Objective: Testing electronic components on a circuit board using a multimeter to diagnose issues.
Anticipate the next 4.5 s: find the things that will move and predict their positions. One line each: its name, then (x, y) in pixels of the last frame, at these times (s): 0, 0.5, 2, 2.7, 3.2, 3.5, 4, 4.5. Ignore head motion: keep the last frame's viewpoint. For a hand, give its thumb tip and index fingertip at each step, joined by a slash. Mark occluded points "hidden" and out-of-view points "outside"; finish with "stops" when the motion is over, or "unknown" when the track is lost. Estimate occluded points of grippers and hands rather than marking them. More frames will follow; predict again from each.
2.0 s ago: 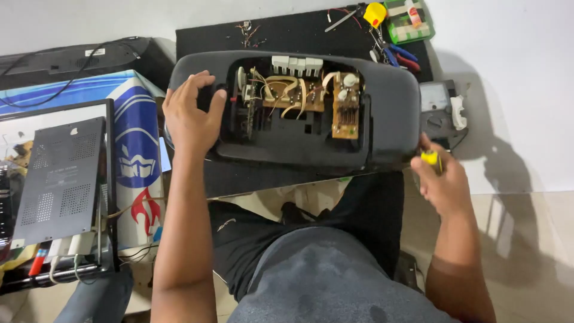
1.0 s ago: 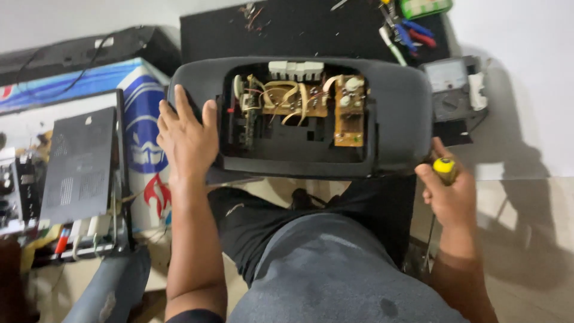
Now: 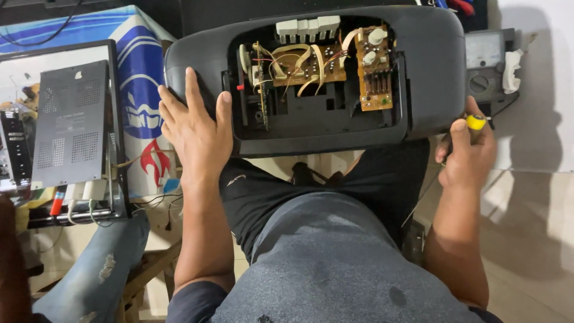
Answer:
long screwdriver with yellow and black handle: (453, 153) (448, 151) outside (449, 117) (405, 7) stops
right hand: (459, 119)/(471, 101) (458, 117)/(468, 101) outside (445, 114)/(463, 105) (441, 117)/(445, 122) (435, 111)/(436, 99) (491, 115)/(509, 102) (489, 116)/(510, 85)

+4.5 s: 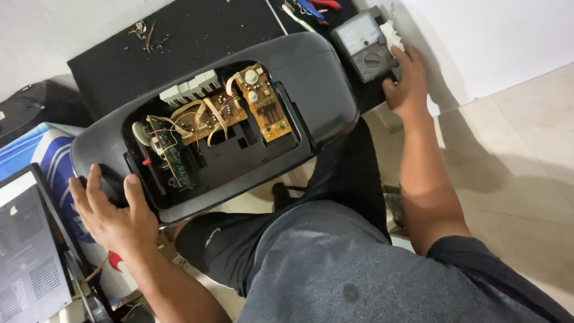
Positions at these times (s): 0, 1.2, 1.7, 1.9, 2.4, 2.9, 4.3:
gray analog multimeter: (366, 47) (365, 53) (367, 51) (369, 53) (379, 60) (409, 80) outside
left hand: (129, 177)/(95, 169) (127, 177)/(96, 169) (127, 177)/(93, 169) (127, 178)/(93, 169) (127, 179)/(94, 170) (126, 178)/(93, 170) outside
right hand: (392, 82)/(394, 49) (367, 91)/(379, 47) (383, 89)/(397, 66) (381, 91)/(395, 68) (389, 94)/(404, 80) (421, 117)/(439, 104) (384, 145)/(377, 136)

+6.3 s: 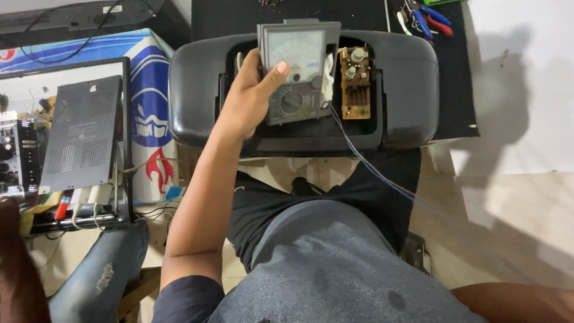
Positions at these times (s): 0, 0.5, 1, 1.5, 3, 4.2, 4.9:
gray analog multimeter: (297, 73) (298, 80) (291, 92) stops
red test probe: hidden hidden (545, 208) hidden (291, 176) (240, 170) (195, 159)
black test probe: hidden hidden hidden hidden (348, 182) (298, 177) (254, 155)
left hand: (284, 63)/(284, 56) (294, 65)/(259, 26) (312, 95)/(292, 52) (360, 186)/(367, 167) (312, 168)/(317, 159) (275, 160)/(262, 157) (225, 141)/(214, 143)

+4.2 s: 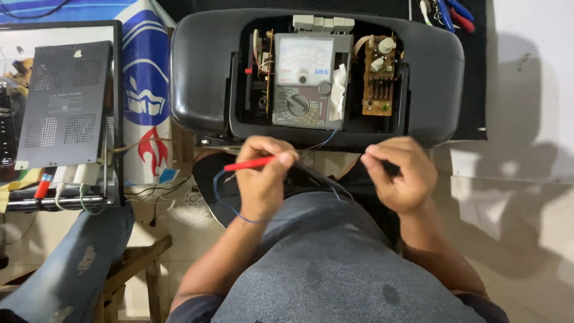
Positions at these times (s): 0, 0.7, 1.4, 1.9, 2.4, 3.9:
red test probe: (253, 163) (207, 150) (208, 108) (215, 114) stops
black test probe: (316, 175) (273, 149) (271, 125) (275, 131) (276, 134) (278, 136)
left hand: (292, 155)/(277, 150) (242, 132)/(229, 133) (251, 96)/(234, 93) (257, 103)/(242, 100) (257, 105)/(242, 102) (259, 107)/(246, 105)
right hand: (361, 155)/(366, 150) (323, 147)/(344, 110) (325, 93)/(331, 92) (325, 91)/(328, 82) (323, 99)/(336, 88) (322, 91)/(333, 91)

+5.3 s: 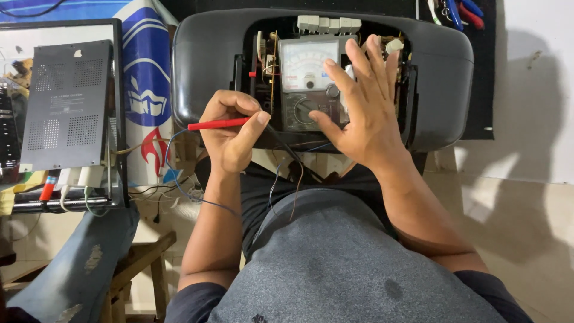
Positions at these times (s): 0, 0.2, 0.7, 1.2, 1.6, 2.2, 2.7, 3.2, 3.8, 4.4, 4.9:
red test probe: (222, 124) (221, 125) (235, 125) (265, 125) (274, 125) (262, 136) (261, 167) (277, 118) (296, 117) hidden hidden
black test probe: (283, 144) (283, 144) hidden hidden hidden (389, 135) (385, 124) (363, 142) (341, 146) (325, 143) (326, 144)
left hand: (264, 112)/(252, 111) (264, 114)/(251, 111) (278, 115)/(268, 115) (307, 125)/(298, 121) (315, 122)/(312, 109) (270, 112)/(272, 89) (248, 156)/(266, 118) (284, 127)/(276, 101) (300, 115)/(304, 109) (299, 116)/(301, 123) (303, 116)/(303, 123)
right hand: (310, 108)/(328, 64) (305, 115)/(333, 62) (315, 128)/(324, 83) (330, 135)/(320, 118) (379, 124)/(367, 97) (379, 118)/(381, 100) (368, 94)/(365, 88) (330, 120)/(339, 115) (320, 137)/(319, 129) (333, 96)/(340, 95) (322, 90)/(338, 88)

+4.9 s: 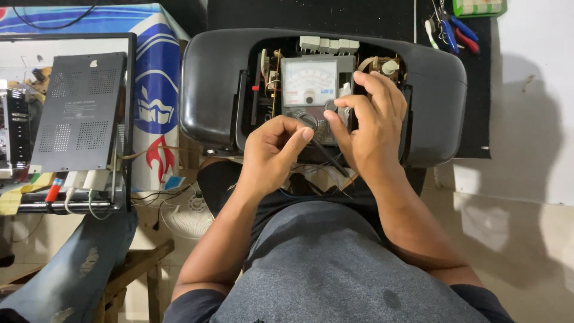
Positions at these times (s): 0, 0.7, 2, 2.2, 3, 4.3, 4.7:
red test probe: hidden hidden hidden hidden hidden (315, 160) (326, 136)
black test probe: (328, 157) (328, 157) (329, 157) (329, 157) (329, 157) (345, 171) (359, 159)
left hand: (308, 129)/(308, 137) (309, 129)/(307, 137) (308, 129)/(307, 136) (308, 129)/(307, 137) (309, 129)/(307, 137) (313, 172)/(308, 157) (366, 322)/(408, 300)
right hand: (326, 106)/(341, 105) (326, 107)/(336, 105) (330, 108)/(332, 103) (331, 107)/(332, 102) (332, 108)/(331, 102) (313, 170)/(317, 153) (322, 153)/(328, 152)

